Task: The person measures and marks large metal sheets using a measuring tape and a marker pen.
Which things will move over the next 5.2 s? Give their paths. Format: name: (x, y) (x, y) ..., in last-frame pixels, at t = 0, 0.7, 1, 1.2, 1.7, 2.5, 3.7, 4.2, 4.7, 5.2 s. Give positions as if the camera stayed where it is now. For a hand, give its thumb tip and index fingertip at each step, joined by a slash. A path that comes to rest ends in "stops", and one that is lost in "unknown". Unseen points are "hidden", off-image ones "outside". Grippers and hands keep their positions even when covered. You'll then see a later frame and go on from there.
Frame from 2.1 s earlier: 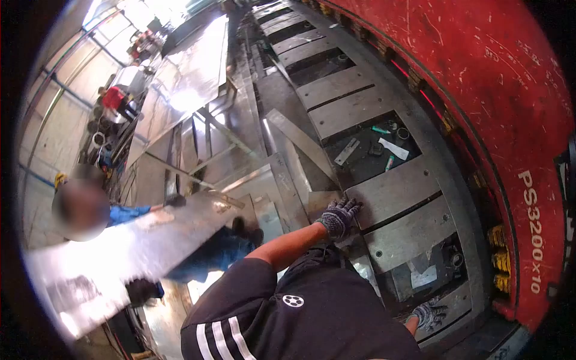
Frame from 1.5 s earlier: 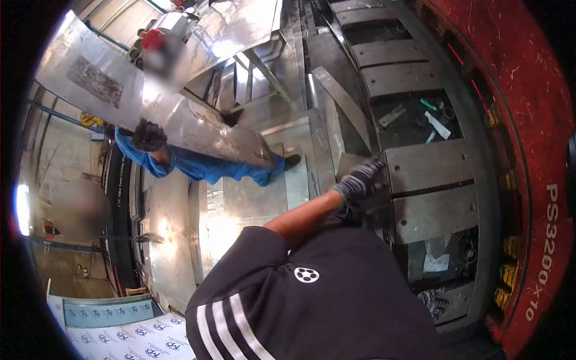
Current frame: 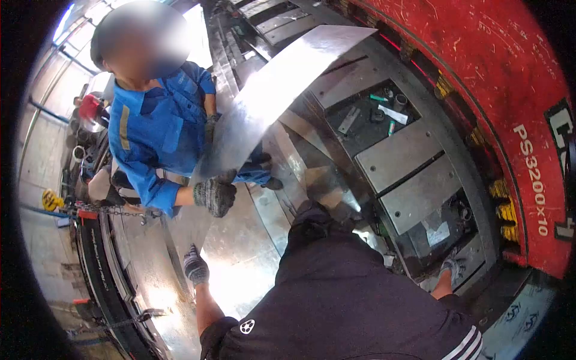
long narrow metal sheet: (239, 130) (185, 160) (202, 160) (210, 144) (194, 130) (187, 145) (211, 152) (218, 145) (219, 139) (206, 138)
left hand: (196, 257)/(192, 247) (212, 220)/(219, 206) (220, 212)/(225, 196) (219, 220)/(217, 182) (185, 182)/(187, 184) (177, 174)/(179, 178) (180, 174)/(182, 178) (184, 170)/(186, 175) (180, 171)/(182, 176) (176, 175)/(184, 177)
right hand: (450, 254)/(463, 254) (216, 225)/(216, 213) (232, 188)/(223, 194) (238, 189)/(231, 200) (236, 185)/(234, 191) (221, 181)/(231, 200) (231, 181)/(237, 192) (229, 179)/(235, 191) (243, 187)/(242, 191) (230, 181)/(234, 190)

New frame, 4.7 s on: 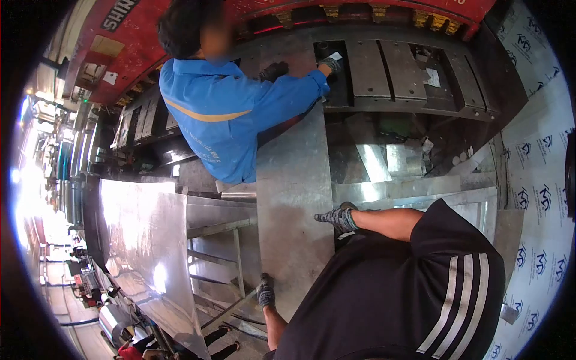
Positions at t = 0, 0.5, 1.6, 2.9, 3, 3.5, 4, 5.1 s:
long narrow metal sheet: (292, 171) (290, 173) (291, 188) (272, 221) (264, 243) (204, 287) (184, 231) (170, 218)
left hand: (263, 278)/(268, 281) (266, 283)/(271, 279) (271, 279)/(267, 281) (244, 300)/(244, 302) (234, 312)/(233, 312) (167, 326)/(166, 324) (158, 298)/(154, 293) (150, 286)/(153, 292)
right hand: (325, 211)/(325, 218) (317, 215)/(323, 222) (320, 220)/(328, 216) (299, 163)/(294, 168) (293, 173)/(286, 183) (223, 223)/(221, 221) (201, 232)/(191, 220) (172, 224)/(180, 226)

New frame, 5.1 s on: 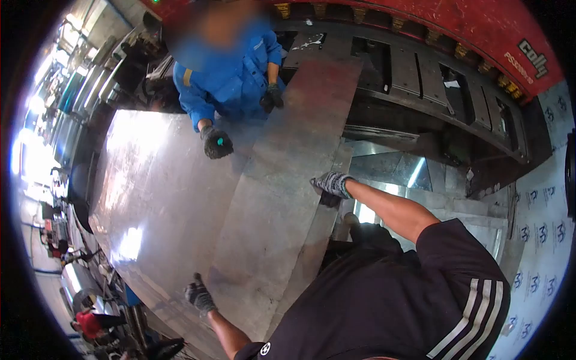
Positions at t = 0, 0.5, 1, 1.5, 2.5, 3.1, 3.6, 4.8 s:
long narrow metal sheet: (284, 175) (274, 179) (287, 168) (285, 168) (291, 152) (293, 158) stops
left hand: (199, 277)/(200, 288) (270, 264)/(249, 259) (271, 250)/(248, 255) (266, 250)/(247, 256) unknown
right hand: (311, 182)/(317, 188) (330, 158)/(337, 158) (315, 165)/(313, 146) (302, 171)/(299, 151) (302, 169)/(300, 150) unknown

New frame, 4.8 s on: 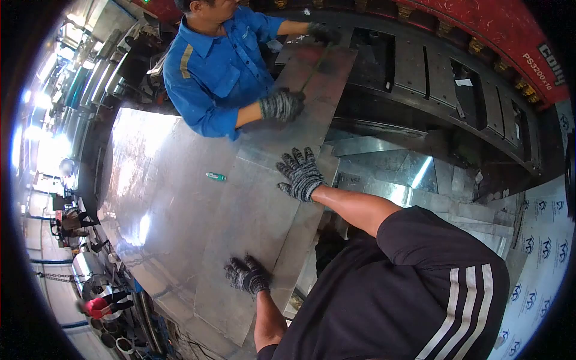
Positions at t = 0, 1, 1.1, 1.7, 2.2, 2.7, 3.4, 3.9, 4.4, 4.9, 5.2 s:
green measuring tape: (311, 76) (311, 76) (311, 76) (311, 76) (311, 76) (288, 207) (276, 235) (268, 246) (278, 236) stops

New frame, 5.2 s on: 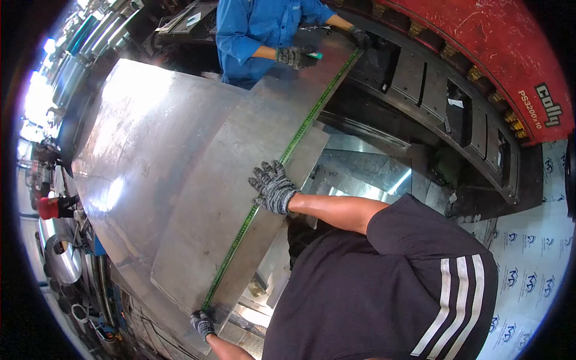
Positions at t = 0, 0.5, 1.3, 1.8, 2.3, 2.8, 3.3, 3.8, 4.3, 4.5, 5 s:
left hand: (200, 312)/(199, 311) (195, 311)/(194, 312) (193, 304)/(192, 306) stops

